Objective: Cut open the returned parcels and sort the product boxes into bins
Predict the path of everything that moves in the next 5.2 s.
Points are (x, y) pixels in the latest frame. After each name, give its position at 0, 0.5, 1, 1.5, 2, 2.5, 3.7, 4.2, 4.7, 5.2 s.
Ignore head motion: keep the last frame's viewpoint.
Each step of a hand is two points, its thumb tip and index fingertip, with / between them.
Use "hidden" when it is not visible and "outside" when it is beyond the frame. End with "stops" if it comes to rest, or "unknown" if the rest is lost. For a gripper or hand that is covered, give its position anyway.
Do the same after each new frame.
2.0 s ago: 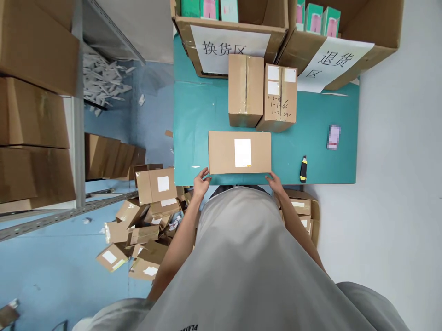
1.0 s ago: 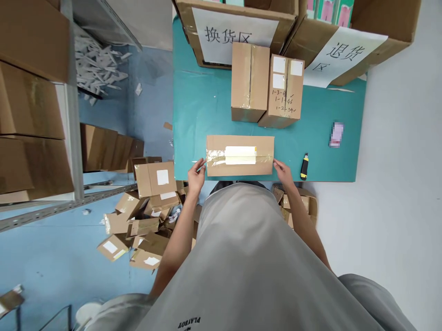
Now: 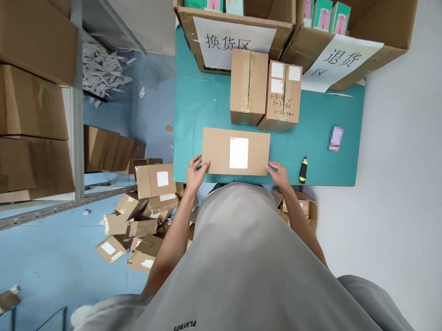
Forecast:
long taped cardboard parcel with white labels: (235, 152) (236, 153) (234, 148) (233, 160) (248, 158) (250, 157) (205, 154) (230, 154) (244, 157) (243, 157)
left hand: (208, 161)/(208, 158) (204, 169)/(206, 166) (205, 165)/(203, 165) (200, 161)/(201, 163) (238, 163)/(236, 159) (248, 169)/(246, 159) (174, 169)/(176, 169) (200, 158)/(198, 153) (217, 154)/(215, 150) (240, 105)/(229, 95)
right hand: (265, 164)/(264, 163) (263, 169)/(261, 170) (264, 166)/(263, 167) (264, 162)/(262, 163) (282, 160)/(282, 164) (284, 159)/(284, 161) (192, 168)/(189, 170) (258, 152)/(257, 150) (275, 156)/(274, 155) (280, 112)/(286, 112)

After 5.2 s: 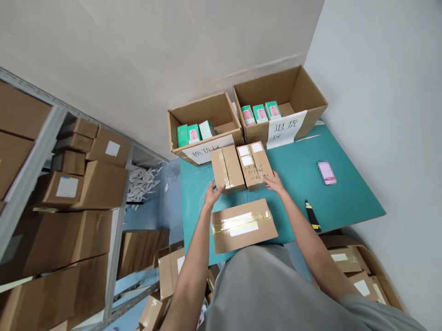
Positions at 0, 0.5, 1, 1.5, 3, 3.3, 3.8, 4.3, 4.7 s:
long taped cardboard parcel with white labels: (243, 225) (243, 225) (245, 224) (247, 223) (251, 220) stops
yellow and black utility knife: (312, 216) (312, 216) (301, 213) (289, 210) (220, 233) (218, 233) (262, 219) (280, 214) (288, 208)
plain taped cardboard parcel: (227, 168) (237, 164) (239, 160) stops
cardboard parcel with handwritten numbers: (255, 164) (265, 160) (265, 157) stops
left hand: (226, 184)/(218, 179) (233, 182)/(228, 175) (226, 208)/(220, 199) (225, 228)/(215, 214) (232, 238)/(226, 215) (233, 238)/(227, 215) (234, 237)/(226, 215) (230, 238)/(224, 216) (233, 235)/(224, 215)
right hand: (260, 176)/(268, 171) (268, 173)/(274, 169) (295, 198)/(305, 193) (289, 211)/(291, 203) (223, 234)/(230, 228) (223, 233)/(229, 227) (258, 221)/(264, 219) (274, 218)/(278, 212) (282, 213)/(286, 209)

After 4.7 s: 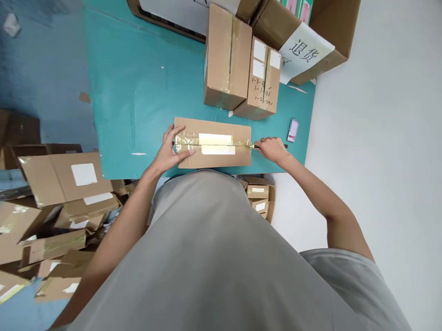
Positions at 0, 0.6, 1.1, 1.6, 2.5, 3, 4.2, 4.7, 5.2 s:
long taped cardboard parcel with white labels: (213, 143) (220, 146) (221, 146) (219, 146) (201, 141) (223, 143) (217, 139) stops
yellow and black utility knife: (265, 145) (268, 148) (271, 149) (271, 148) (268, 150) (265, 151) (202, 152) (200, 151) (197, 149)
left hand: (195, 153)/(183, 128) (204, 143)/(187, 132) (204, 143)/(187, 132) (202, 142)/(184, 131) (158, 142)/(154, 141) (192, 137)/(190, 133) (198, 129)/(200, 118) stops
right hand: (255, 149)/(257, 147) (262, 149)/(262, 149) (265, 149)/(266, 151) (268, 148)/(265, 147) unknown

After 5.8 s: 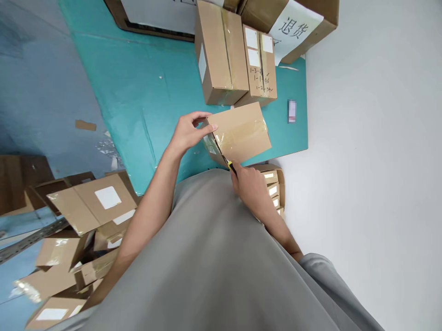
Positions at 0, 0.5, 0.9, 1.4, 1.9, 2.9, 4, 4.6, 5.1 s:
long taped cardboard parcel with white labels: (238, 134) (237, 132) (245, 130) (242, 128) (239, 128) (224, 138) (238, 138) (237, 136) (237, 134)
yellow and black utility knife: (231, 165) (273, 139) (271, 140) (266, 129) (265, 125) (249, 140) (270, 128) (220, 137) (219, 136)
left hand: (221, 126)/(214, 118) (219, 123)/(206, 106) (267, 129)/(262, 119) (266, 125)/(262, 123) (263, 125)/(259, 124) (223, 142)/(219, 127) (221, 149)/(205, 131) (220, 148)/(210, 133) (219, 147)/(209, 132)
right hand: (232, 173)/(234, 161) (272, 141)/(268, 140) (273, 142)/(266, 138) (270, 133)/(262, 129) (269, 131)/(264, 126) (245, 131)/(243, 135) (268, 132)/(265, 128) (225, 138)/(216, 136) (222, 136)/(214, 135)

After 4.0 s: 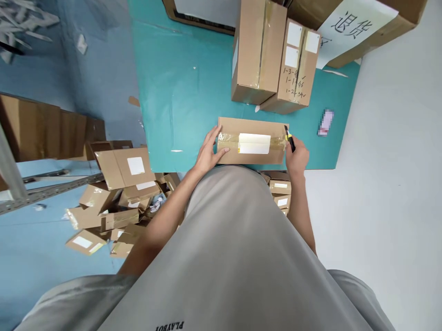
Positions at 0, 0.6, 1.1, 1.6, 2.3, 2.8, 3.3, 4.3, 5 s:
long taped cardboard parcel with white labels: (252, 142) (251, 140) (251, 138) (251, 138) (251, 139) (251, 139) (252, 140) (255, 141) (237, 140)
yellow and black utility knife: (290, 139) (233, 137) (232, 136) (238, 136) (247, 136) (230, 137) (239, 136) (309, 145) (284, 158)
left hand: (230, 150)/(221, 127) (229, 148)/(225, 130) (228, 147)/(224, 129) (228, 147)/(224, 130) (228, 148)/(222, 129) (228, 148)/(222, 128) (229, 148)/(222, 128) (233, 148)/(225, 129) (202, 143)/(194, 127)
right hand: (287, 142)/(285, 137) (236, 139)/(229, 135) (234, 136)/(228, 134) unknown

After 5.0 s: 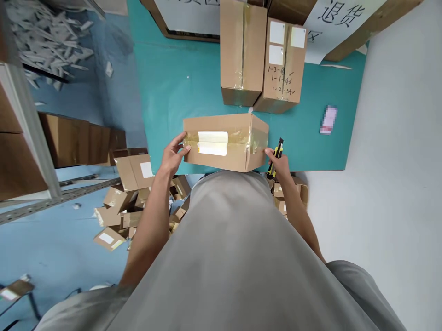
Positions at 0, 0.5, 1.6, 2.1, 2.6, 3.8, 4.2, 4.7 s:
long taped cardboard parcel with white labels: (226, 142) (253, 135) (243, 138) (244, 137) (238, 137) (238, 137) (240, 137) (243, 136)
yellow and black utility knife: (276, 158) hidden (282, 144) (281, 143) hidden (225, 168) (282, 156) (279, 150)
left hand: (190, 146)/(185, 132) (224, 149)/(221, 128) (223, 148)/(217, 111) (222, 145)/(214, 109) (214, 131)/(218, 109) (220, 117)/(225, 101) (219, 158)/(219, 121) (227, 150)/(230, 128)

